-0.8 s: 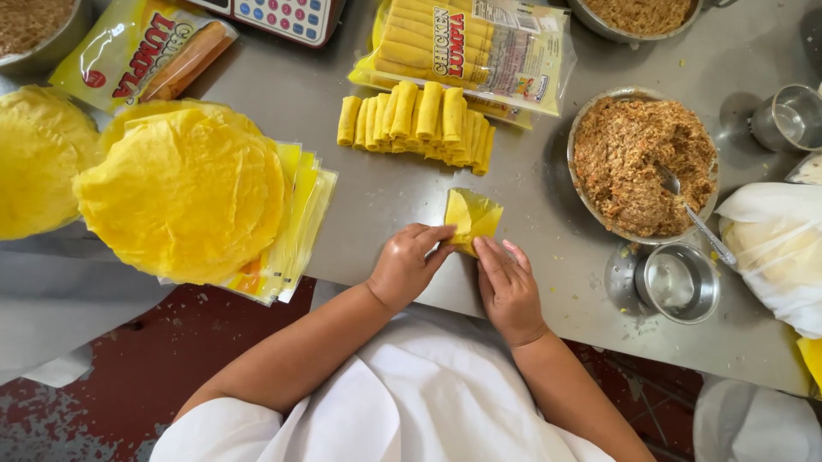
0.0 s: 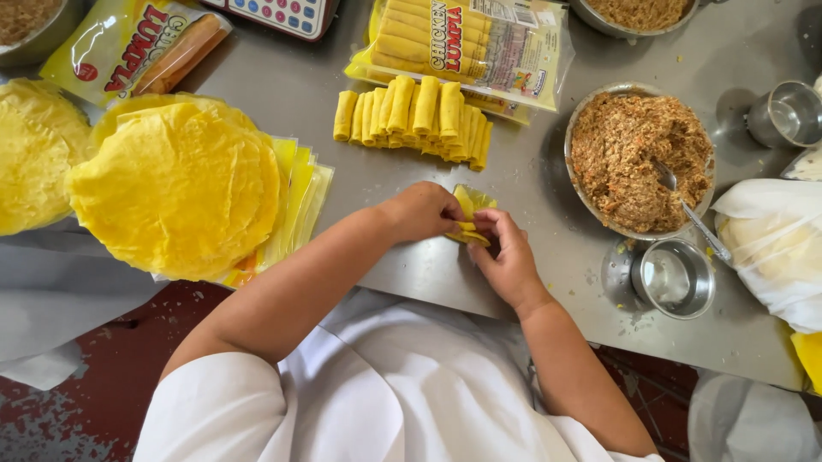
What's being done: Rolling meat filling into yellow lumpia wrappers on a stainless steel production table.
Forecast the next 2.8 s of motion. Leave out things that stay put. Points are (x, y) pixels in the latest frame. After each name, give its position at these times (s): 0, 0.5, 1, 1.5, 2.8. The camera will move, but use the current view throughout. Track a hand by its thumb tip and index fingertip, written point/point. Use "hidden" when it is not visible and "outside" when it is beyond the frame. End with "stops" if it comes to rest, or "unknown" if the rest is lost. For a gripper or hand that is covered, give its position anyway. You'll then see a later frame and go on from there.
yellow lumpia wrapper with filling: (471, 221) (472, 213) (474, 205) (464, 229) (347, 103)
left hand: (460, 229)/(459, 224) (454, 233)/(460, 211) (457, 201)/(464, 192) (451, 224)/(451, 220) (351, 98)/(342, 91)
right hand: (465, 245)/(473, 213) (482, 240)/(476, 225) (492, 221)/(486, 205) (481, 229)/(480, 225) (435, 244)/(441, 214)

